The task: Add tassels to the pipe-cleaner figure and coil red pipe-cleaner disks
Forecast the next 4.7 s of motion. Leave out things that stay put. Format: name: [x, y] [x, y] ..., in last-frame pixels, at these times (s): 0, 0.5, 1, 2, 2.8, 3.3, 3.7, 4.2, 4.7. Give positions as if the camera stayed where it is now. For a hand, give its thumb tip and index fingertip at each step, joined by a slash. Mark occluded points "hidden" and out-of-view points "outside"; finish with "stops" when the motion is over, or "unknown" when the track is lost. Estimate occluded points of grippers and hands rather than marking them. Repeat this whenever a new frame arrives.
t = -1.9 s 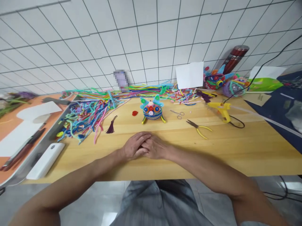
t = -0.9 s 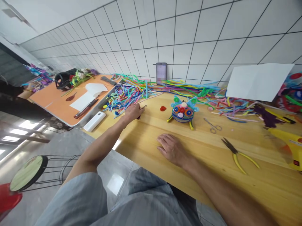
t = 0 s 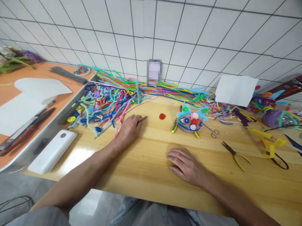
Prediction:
dark purple tassel: [140, 121] [137, 121] [138, 127] [138, 127] [152, 127] [173, 140] [191, 151] [186, 157] [187, 162]
left hand: [140, 122]/[141, 119] [139, 116]/[139, 117] [179, 150]/[176, 145] [175, 153]/[171, 158] [153, 119]/[153, 118] [197, 153]/[191, 149] [195, 148]/[185, 147] [196, 154]/[188, 153] [192, 153]/[189, 152]
right hand: [170, 166]/[166, 160] [170, 166]/[168, 162] [234, 147]/[201, 142] [197, 172]/[192, 169] [182, 158]/[182, 161] [186, 154]/[183, 153] [193, 156]/[194, 161] [187, 155]/[187, 142] [184, 153]/[186, 153]

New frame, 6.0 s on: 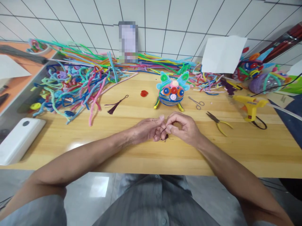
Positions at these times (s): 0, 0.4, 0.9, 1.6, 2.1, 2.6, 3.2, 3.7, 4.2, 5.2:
dark purple tassel: [166, 136] [160, 134] [159, 123] [150, 133] [152, 128] [158, 132] [162, 126] [151, 135] [148, 136] [148, 137]
left hand: [168, 116]/[166, 132] [170, 124]/[167, 126] [169, 122]/[165, 122] [164, 119]/[162, 123] [161, 116]/[166, 123] [167, 124]/[169, 126] [166, 130]/[169, 119] [167, 123]/[166, 121] [169, 122]/[163, 122] [165, 123]/[163, 124]
right hand: [166, 125]/[168, 129] [170, 119]/[170, 121] [168, 118]/[167, 119] [166, 120]/[165, 121] [168, 119]/[168, 121] [172, 117]/[173, 117] [171, 119]/[171, 120] [169, 120]/[167, 120] [170, 120]/[167, 118] [167, 121]/[166, 122]

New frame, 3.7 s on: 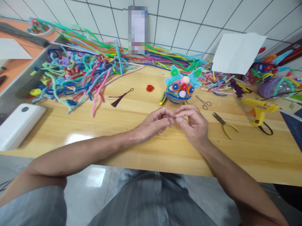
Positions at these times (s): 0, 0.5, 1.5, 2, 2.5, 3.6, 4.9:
dark purple tassel: [159, 131] [156, 133] [154, 134] [154, 134] [154, 135] [154, 136] [164, 122]
left hand: [176, 121]/[173, 118] [178, 119]/[171, 120] [173, 121]/[170, 121] [172, 121]/[170, 121] [174, 120]/[169, 122] stops
right hand: [176, 118]/[175, 117] [177, 118]/[175, 115] [174, 118]/[173, 120] [175, 118]/[174, 118] [176, 118]/[173, 119] [173, 121]/[174, 122] [173, 121]/[174, 124]

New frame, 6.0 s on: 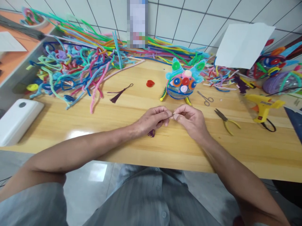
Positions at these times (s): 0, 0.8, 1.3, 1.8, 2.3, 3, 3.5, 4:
dark purple tassel: [153, 131] [153, 132] [155, 131] [162, 119] [161, 118] [162, 119] [171, 119] [192, 142]
left hand: [174, 113]/[168, 120] [175, 117]/[170, 120] [175, 115]/[172, 120] [172, 123]/[171, 121] [172, 117]/[171, 119] [173, 120]/[170, 122] [176, 122]/[168, 129] [220, 120]/[211, 121]
right hand: [174, 116]/[175, 116] [173, 117]/[173, 116] [176, 115]/[176, 118] [177, 112]/[177, 114] [174, 114]/[175, 114] [177, 114]/[177, 116] [197, 104]/[196, 108] [223, 121]/[218, 130]

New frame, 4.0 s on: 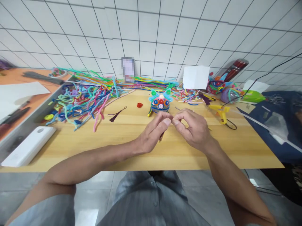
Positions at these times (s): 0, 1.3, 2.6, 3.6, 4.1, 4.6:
dark purple tassel: [162, 135] [157, 128] [159, 134] [157, 133] [156, 130] [155, 130]
yellow hot glue gun: [221, 112] [221, 112] [221, 112] [221, 112] [219, 104] [208, 111]
left hand: [169, 119]/[171, 122] [165, 128]/[162, 130] [163, 133]/[165, 136] [162, 132]/[162, 135] [161, 129]/[161, 132] [160, 129]/[161, 132]
right hand: [174, 120]/[174, 126] [219, 117]/[224, 119] [169, 132]/[168, 134] [220, 119]/[230, 117] [207, 110]/[210, 111] unknown

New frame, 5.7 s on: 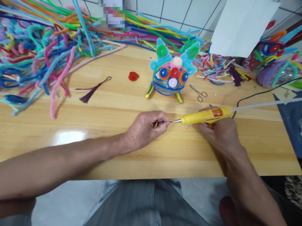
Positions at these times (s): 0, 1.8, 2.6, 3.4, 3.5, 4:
dark purple tassel: [158, 123] [157, 120] [154, 117] [122, 75] [120, 72] [117, 67]
yellow hot glue gun: [208, 116] [265, 110] [270, 110] [275, 110] stops
left hand: [165, 124]/[167, 128] [169, 122]/[166, 125] [169, 117]/[163, 119] [135, 65]/[132, 71] [133, 61]/[131, 68] [133, 58]/[134, 66]
right hand: [198, 121]/[198, 117] [255, 113]/[259, 112] [256, 122]/[271, 121] [159, 88]/[186, 75] [158, 86]/[185, 74] [172, 90]/[183, 75]

